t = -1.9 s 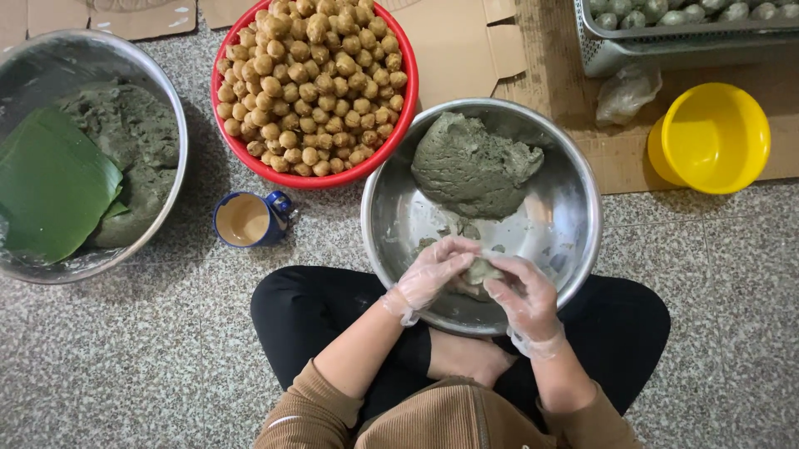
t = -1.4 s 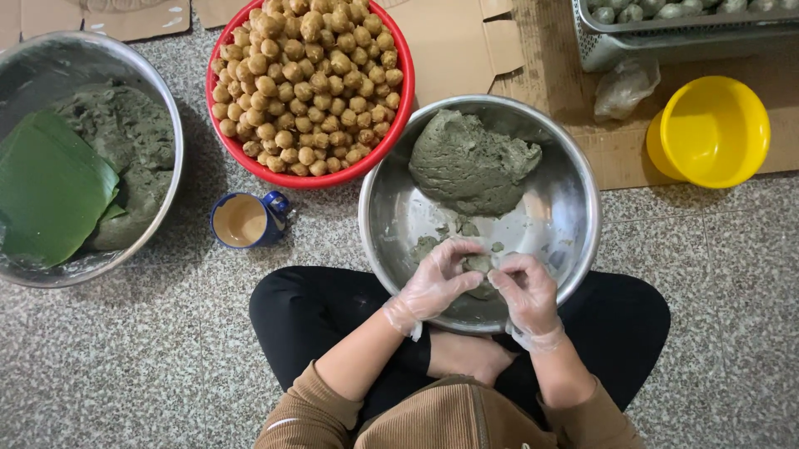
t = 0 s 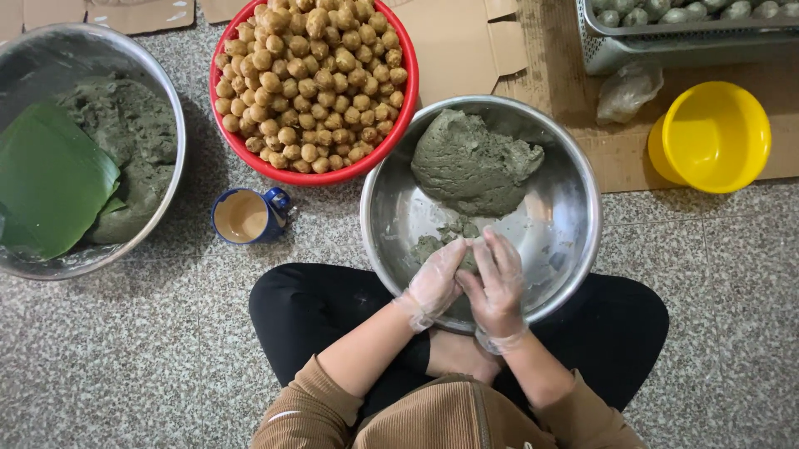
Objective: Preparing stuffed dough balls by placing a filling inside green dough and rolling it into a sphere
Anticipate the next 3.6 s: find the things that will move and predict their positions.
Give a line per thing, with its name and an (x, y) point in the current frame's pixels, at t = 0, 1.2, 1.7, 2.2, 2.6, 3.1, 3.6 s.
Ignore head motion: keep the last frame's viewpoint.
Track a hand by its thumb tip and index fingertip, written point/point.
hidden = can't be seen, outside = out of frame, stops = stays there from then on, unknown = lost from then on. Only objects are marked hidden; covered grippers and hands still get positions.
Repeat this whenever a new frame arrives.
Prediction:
green dough ball: (471, 261) (488, 258) (487, 269) (488, 264) (487, 269) (480, 260) (483, 256)
left hand: (461, 245)/(479, 246) (492, 266)/(495, 243) (476, 248)/(487, 254) (476, 259)/(482, 254) (475, 256)/(481, 256) (481, 268)/(481, 247) (485, 259)/(478, 243)
right hand: (454, 272)/(470, 243) (496, 254)/(485, 254) (464, 290)/(479, 251) (483, 274)/(489, 257) (479, 277)/(490, 259) (491, 263)/(499, 260) (506, 251)/(514, 254)

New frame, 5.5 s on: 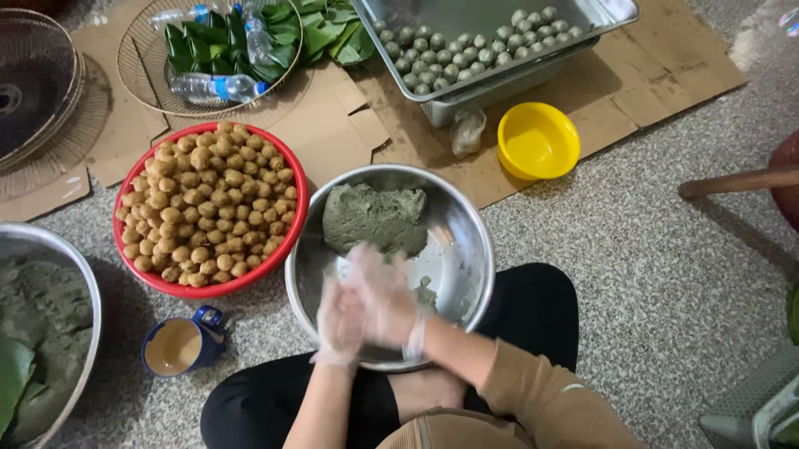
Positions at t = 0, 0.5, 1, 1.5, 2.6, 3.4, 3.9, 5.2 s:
green dough ball: hidden hidden (407, 292) (406, 272) hidden (380, 295) (382, 292) (373, 294)
left hand: (351, 295)/(366, 271) (368, 348)/(365, 295) (348, 283)/(372, 273) (339, 276)/(349, 275) (375, 290)/(387, 290) (367, 288)/(383, 298) (370, 289)/(382, 291) (361, 284)/(372, 294)
right hand: (335, 317)/(344, 252) (363, 283)/(347, 265) (402, 262)/(394, 284) (410, 255)/(400, 256) (382, 293)/(375, 277) (375, 311)/(374, 282) (383, 291)/(385, 286) (383, 287)/(382, 275)

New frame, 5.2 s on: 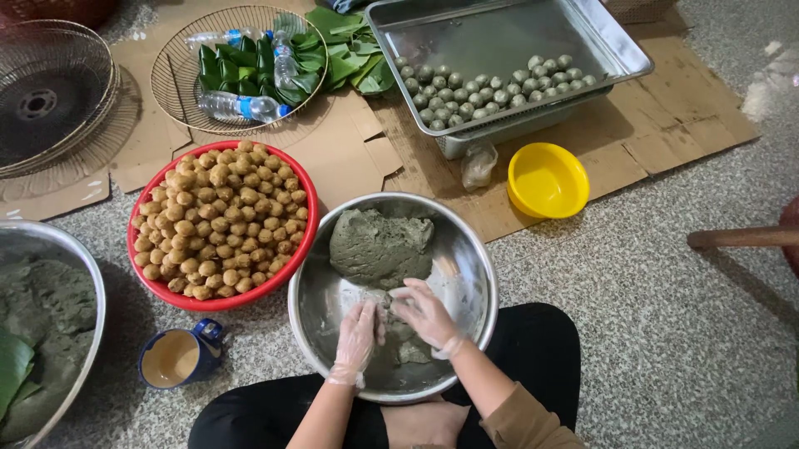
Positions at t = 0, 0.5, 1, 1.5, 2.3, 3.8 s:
green dough ball: (382, 314) (396, 288) (410, 262) (425, 233) (448, 63) (448, 63)
left hand: (371, 303)/(381, 314) (395, 339)/(387, 304) (330, 291)/(351, 287) (336, 291)/(363, 289) (348, 289)/(369, 290) (383, 309)/(389, 321)
right hand: (393, 309)/(392, 295) (344, 327)/(347, 282) (359, 312)/(360, 302) (435, 212)/(418, 218) (508, 43)/(498, 63) (409, 346)/(412, 322)

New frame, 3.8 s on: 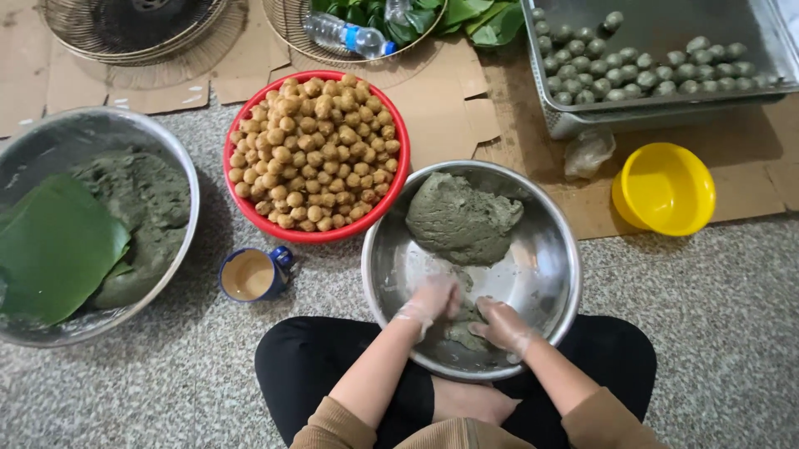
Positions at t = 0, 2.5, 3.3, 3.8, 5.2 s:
left hand: (454, 285)/(457, 299) (477, 295)/(488, 300) (412, 264)/(467, 259) (414, 259)/(451, 248) (461, 263)/(466, 267)
right hand: (471, 328)/(477, 304) (459, 268)/(486, 229) (466, 279)/(458, 276) (441, 275)/(448, 268) (467, 271)/(476, 253)

